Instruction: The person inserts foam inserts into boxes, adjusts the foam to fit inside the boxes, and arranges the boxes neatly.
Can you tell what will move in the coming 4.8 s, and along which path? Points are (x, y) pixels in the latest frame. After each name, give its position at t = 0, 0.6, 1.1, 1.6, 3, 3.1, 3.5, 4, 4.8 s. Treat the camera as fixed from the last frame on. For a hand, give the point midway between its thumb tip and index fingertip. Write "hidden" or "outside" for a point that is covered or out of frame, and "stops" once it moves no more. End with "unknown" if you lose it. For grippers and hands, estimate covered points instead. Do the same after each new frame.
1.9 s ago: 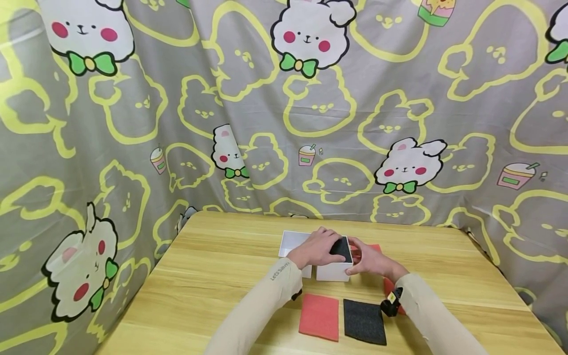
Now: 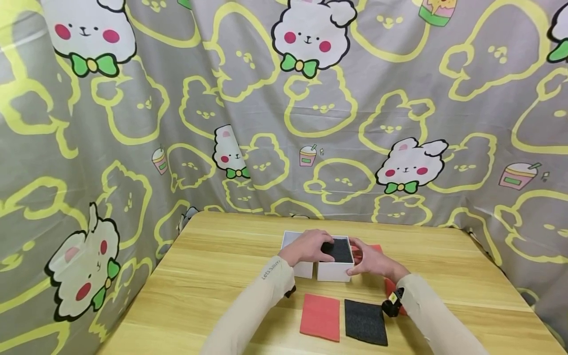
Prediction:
left hand: (336, 254) (332, 254) (331, 253) (330, 255) (359, 320) (361, 322) stops

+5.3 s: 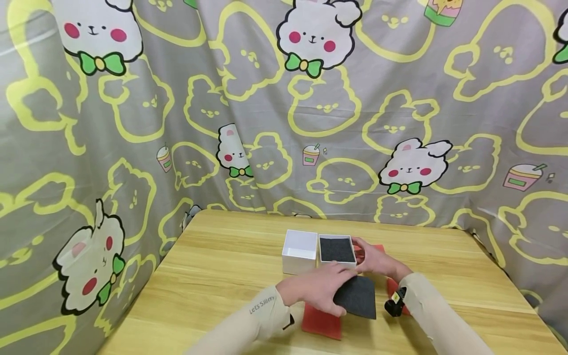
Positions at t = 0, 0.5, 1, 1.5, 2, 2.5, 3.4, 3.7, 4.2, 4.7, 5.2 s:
black foam sheet: (357, 297) (343, 257) (338, 248) (339, 247) (339, 248) (340, 248) (343, 249) stops
left hand: (354, 295) (340, 260) (335, 249) (336, 248) (337, 248) (338, 251) (349, 251) stops

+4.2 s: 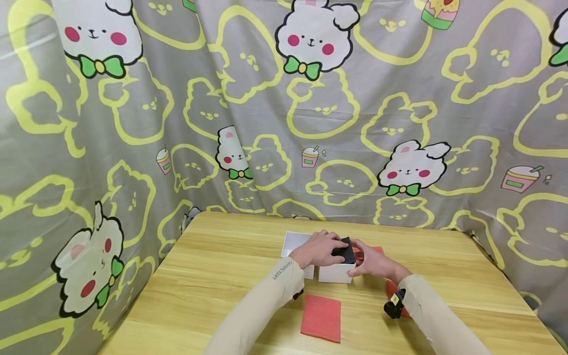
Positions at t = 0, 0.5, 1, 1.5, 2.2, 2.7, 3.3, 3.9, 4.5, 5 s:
left hand: (349, 254) (348, 257) (349, 256) (350, 258) (343, 258) (340, 258) (334, 255) (326, 247) (303, 246) (296, 247)

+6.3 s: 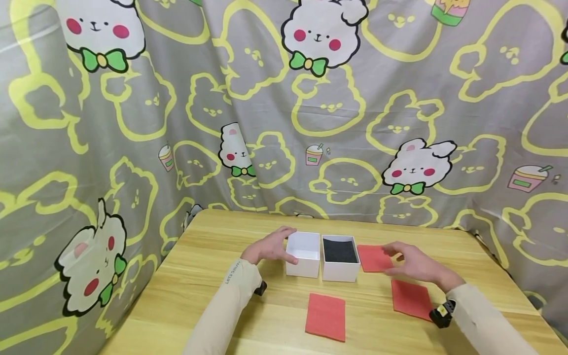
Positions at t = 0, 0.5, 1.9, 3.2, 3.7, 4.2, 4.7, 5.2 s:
red foam sheet: (412, 299) (412, 299) (408, 295) (385, 256) (364, 249) (346, 247) (333, 246) (317, 244)
right hand: (384, 262) (400, 285) (407, 296) (386, 259) (364, 252) (347, 248) (332, 248) (316, 246)

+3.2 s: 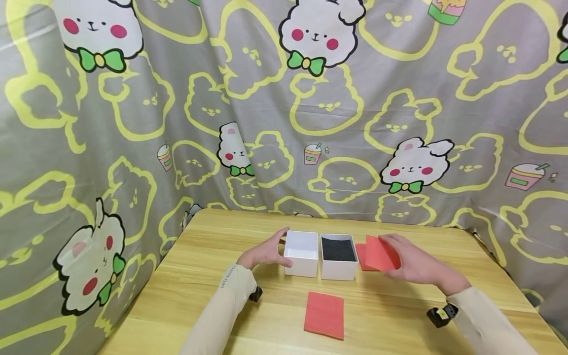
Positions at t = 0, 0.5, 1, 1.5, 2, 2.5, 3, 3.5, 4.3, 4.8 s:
red foam sheet: (382, 253) (361, 246) (343, 245) (330, 244) (314, 243) (304, 243) stops
right hand: (384, 257) (362, 251) (345, 247) (331, 246) (315, 245) (306, 246) (304, 245) (303, 245) stops

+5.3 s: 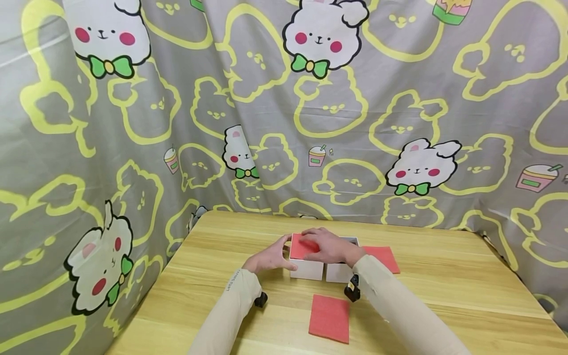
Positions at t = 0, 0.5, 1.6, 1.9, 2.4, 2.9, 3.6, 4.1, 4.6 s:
right hand: (302, 251) (302, 252) (319, 255) (321, 256) (319, 257) (320, 259) (318, 262) (317, 259) (339, 243)

